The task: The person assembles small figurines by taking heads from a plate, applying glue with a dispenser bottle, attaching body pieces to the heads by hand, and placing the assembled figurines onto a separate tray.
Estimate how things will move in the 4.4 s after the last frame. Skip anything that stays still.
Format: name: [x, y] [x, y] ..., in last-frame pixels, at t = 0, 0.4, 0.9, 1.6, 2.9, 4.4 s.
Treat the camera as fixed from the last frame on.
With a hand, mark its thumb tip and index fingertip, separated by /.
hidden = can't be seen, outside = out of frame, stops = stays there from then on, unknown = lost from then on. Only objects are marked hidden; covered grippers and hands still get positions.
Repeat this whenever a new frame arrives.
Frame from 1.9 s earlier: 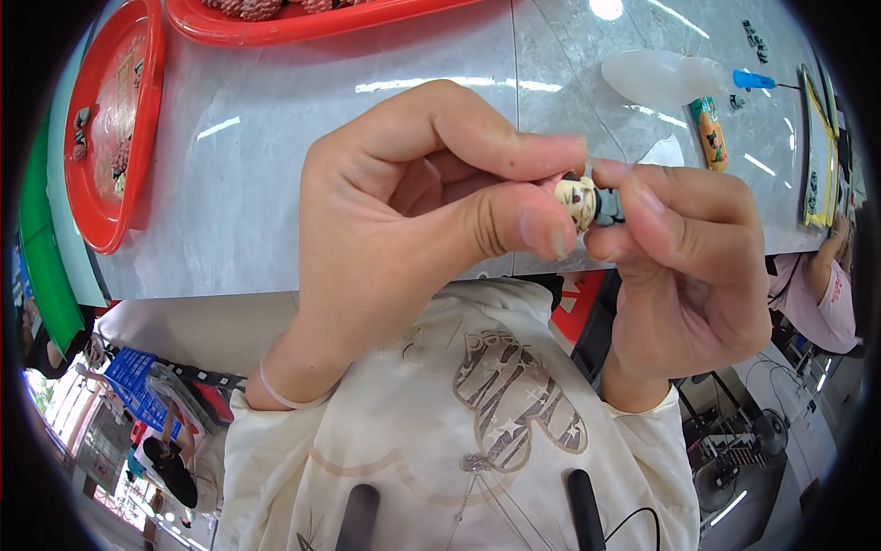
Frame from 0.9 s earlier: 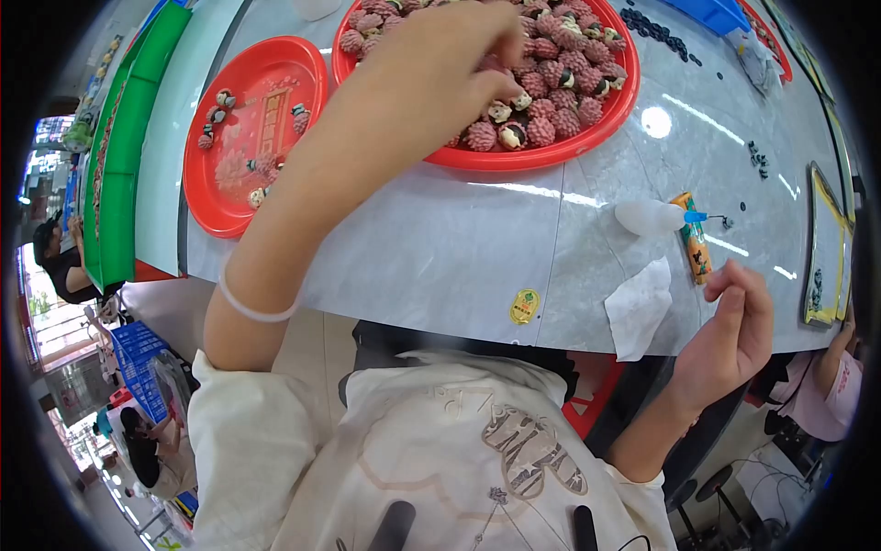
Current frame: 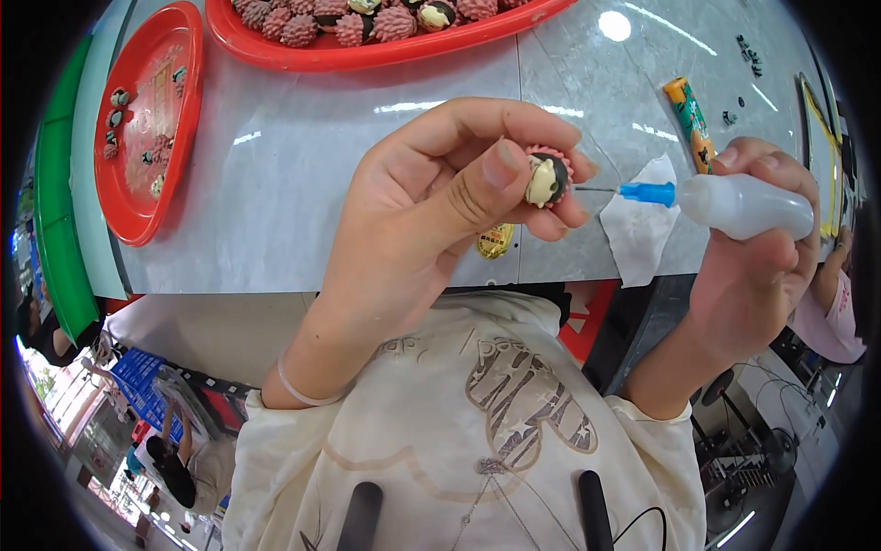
glue bottle with blue needle tip: [738, 205] [728, 239] [730, 248] [638, 86] stops
pink-haired figurine head: [546, 178] [548, 175] [546, 180] [487, 218] [552, 185] [574, 200]
grey-blue figurine body: hidden hidden hidden hidden [641, 194] [592, 196]
left hand: [519, 149]/[553, 131] [516, 141]/[553, 136] [515, 148]/[548, 135] [541, 165]/[527, 150] [519, 167]/[546, 143] [565, 196]/[537, 155]
right hand: [783, 261]/[748, 149] [742, 306]/[765, 202] [742, 314]/[781, 220] [719, 111]/[732, 72] [658, 234]/[665, 181] [573, 213]/[604, 186]

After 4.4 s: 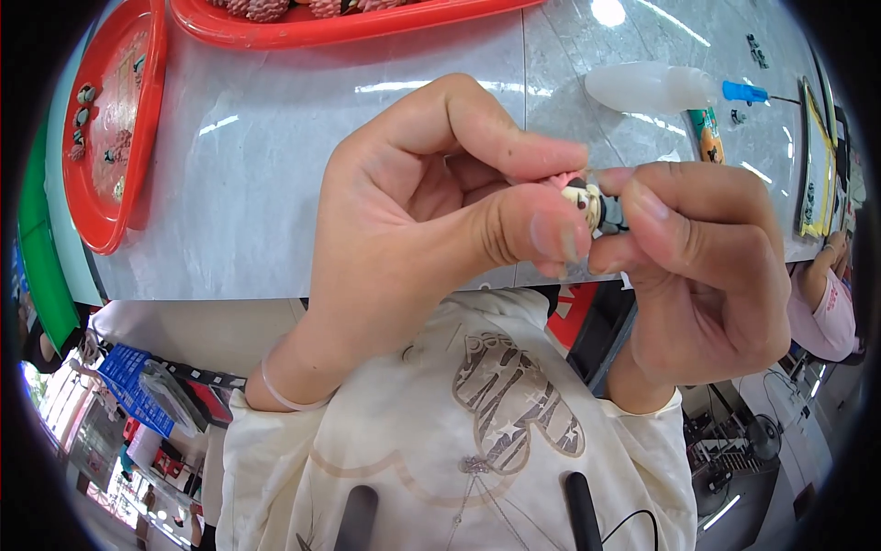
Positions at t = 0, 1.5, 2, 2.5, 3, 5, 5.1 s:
glue bottle with blue needle tip: [654, 87] [654, 87] [750, 143] [783, 251] [771, 297] [717, 108] [717, 108]
pink-haired figurine head: [577, 202] [91, 99] stops
pink-haired figurine head: hidden hidden [572, 205] [578, 203] [578, 209] [614, 225] [607, 214]
grey-blue figurine body: hidden hidden hidden hidden hidden [759, 237] [700, 246]
right hand: [587, 230]/[627, 205] [755, 159]/[753, 132] [734, 155]/[716, 101] [805, 279]/[766, 168] [778, 353]/[793, 233] [778, 256]/[768, 198] [722, 282]/[721, 211]

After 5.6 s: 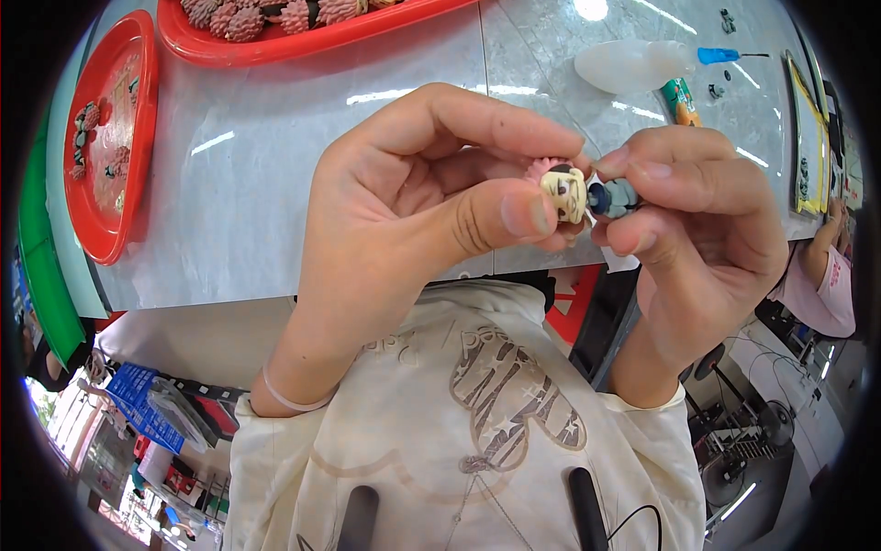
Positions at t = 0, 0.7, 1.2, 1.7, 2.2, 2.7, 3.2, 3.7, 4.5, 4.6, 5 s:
pink-haired figurine head: [559, 190] [560, 206] [566, 212] [567, 209] [563, 199] [559, 200] [548, 184] [553, 187] [562, 226] [570, 213] [596, 261]
grey-blue figurine body: [614, 198] [600, 209] [598, 215] [608, 212] [606, 199] [608, 201] [693, 199] [623, 202] [598, 229] [604, 224] [606, 294]
left hand: [574, 208]/[538, 130] [561, 236]/[538, 158] [572, 245]/[551, 172] [575, 220]/[550, 156] [572, 213]/[544, 149] [570, 212]/[538, 147] [543, 191]/[522, 124] [558, 195]/[535, 122] [561, 254]/[545, 184] [576, 248]/[554, 172] [607, 279]/[554, 117]
right hand: [625, 239]/[654, 172] [596, 222]/[635, 209] [602, 214]/[632, 215] [611, 261]/[644, 210] [615, 235]/[639, 195] [612, 237]/[640, 200] [718, 235]/[717, 158] [610, 249]/[671, 186] [567, 266]/[623, 240] [583, 276]/[636, 236] [586, 314]/[571, 170]

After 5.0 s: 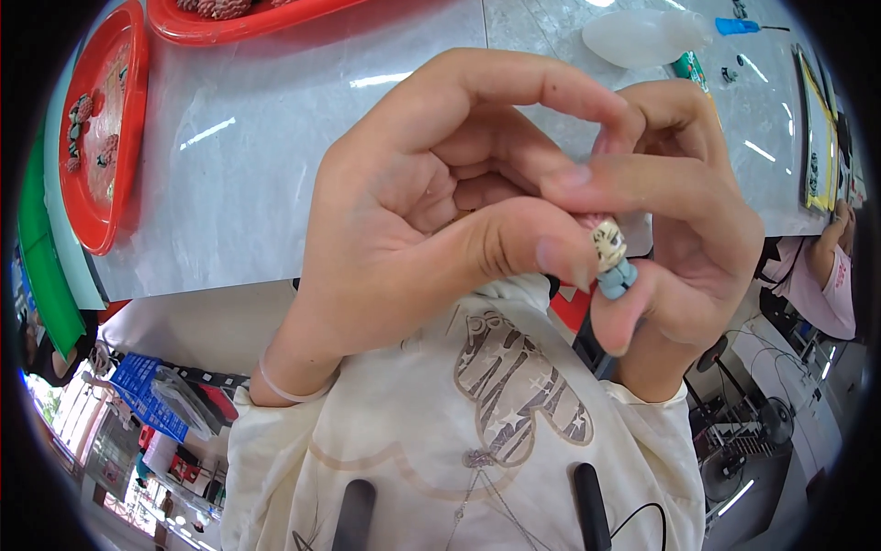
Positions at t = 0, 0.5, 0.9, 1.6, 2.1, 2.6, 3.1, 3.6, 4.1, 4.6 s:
pink-haired figurine head: [606, 240] [663, 186] [665, 182] [652, 199] [640, 203] [659, 197] [655, 210] [647, 197] [659, 182] [611, 196]
grey-blue figurine body: [617, 278] [644, 231] [640, 224] [613, 225] [606, 223] [619, 218] [615, 234] [612, 222] [619, 198] hidden
left hand: [621, 256]/[557, 86] [573, 176]/[566, 127] [574, 221]/[582, 180] [557, 232]/[567, 180] [552, 229]/[557, 184] [582, 237]/[573, 186] [589, 238]/[565, 205] [562, 210]/[561, 190] [594, 217]/[573, 179] [607, 223]/[598, 151]
right hand: [594, 300]/[576, 142] [590, 320]/[685, 126] [581, 290]/[690, 122] [579, 268]/[677, 148] [571, 268]/[663, 162] [655, 277]/[676, 173] [643, 266]/[656, 185] [638, 259]/[655, 184] [653, 248]/[681, 155] [611, 267]/[685, 150]

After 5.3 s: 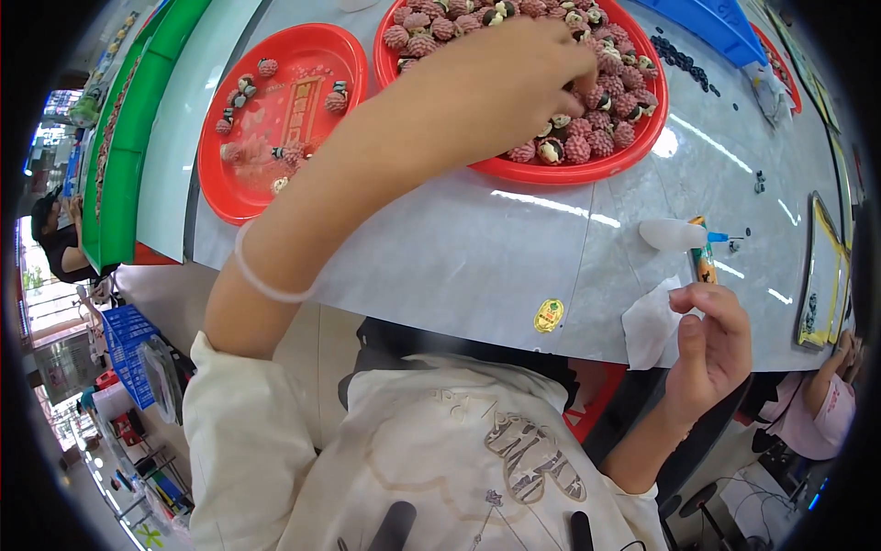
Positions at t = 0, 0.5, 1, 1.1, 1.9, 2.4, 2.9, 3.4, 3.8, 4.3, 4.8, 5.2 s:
glue bottle with blue needle tip: [674, 236] [672, 240] [721, 320] [716, 321] [700, 353] [736, 347] [671, 236] stops
pink-haired figurine head: [394, 231] [234, 171] stops
pink-haired figurine head: hidden [607, 271] [613, 295] [612, 297] [609, 300] [609, 294] [611, 295] [606, 312] [624, 308] [617, 310] stops
grey-blue figurine body: hidden hidden hidden hidden hidden hidden hidden [761, 185] [743, 318] [643, 326] [631, 321] [628, 321]
left hand: [589, 90]/[600, 79] [608, 273]/[614, 252] [608, 296]/[616, 265] [607, 296]/[618, 264] [606, 296]/[618, 271] [610, 293]/[617, 267] [615, 298]/[601, 283] [602, 309]/[611, 291] [623, 301]/[622, 276] [617, 313]/[613, 275] [609, 327]/[607, 287] [609, 325]/[607, 289]
right hand: [693, 323]/[702, 298] [681, 260]/[694, 228] [733, 349]/[735, 285] [739, 351]/[738, 288] [706, 393]/[738, 338] [752, 382]/[764, 330] [659, 259]/[682, 229] [763, 201]/[769, 186] [746, 328]/[751, 296] [634, 346]/[669, 316] [620, 331]/[646, 323] [612, 334]/[641, 325]

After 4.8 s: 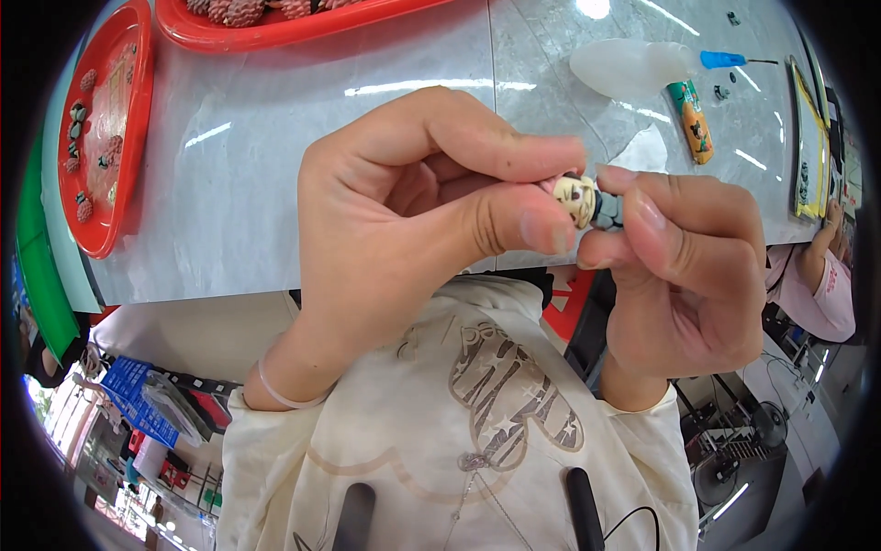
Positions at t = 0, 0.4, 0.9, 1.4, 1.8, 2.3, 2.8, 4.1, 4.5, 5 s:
pink-haired figurine head: [573, 200] [570, 198] [579, 207] [594, 265] [650, 229] [638, 216] [628, 217] [613, 221] [614, 220] hidden
grey-blue figurine body: [608, 211] [603, 211] [610, 223] [618, 296] [640, 270] [611, 246] [603, 244] hidden hidden hidden
left hand: [568, 237]/[548, 154] [567, 232]/[548, 158] [575, 218]/[561, 162] [623, 285]/[564, 136] [620, 213]/[556, 94] [572, 253]/[584, 210] [553, 244]/[577, 205] [548, 242]/[557, 218] [565, 242]/[565, 219] [250, 79]/[270, 38]
right hand: [592, 232]/[640, 212] [577, 238]/[631, 218] [579, 285]/[638, 224] [604, 327]/[603, 189] [600, 331]/[658, 179] [581, 291]/[670, 173] [573, 283]/[661, 176] [566, 264]/[633, 188] [574, 263]/[644, 189] [610, 285]/[701, 186]

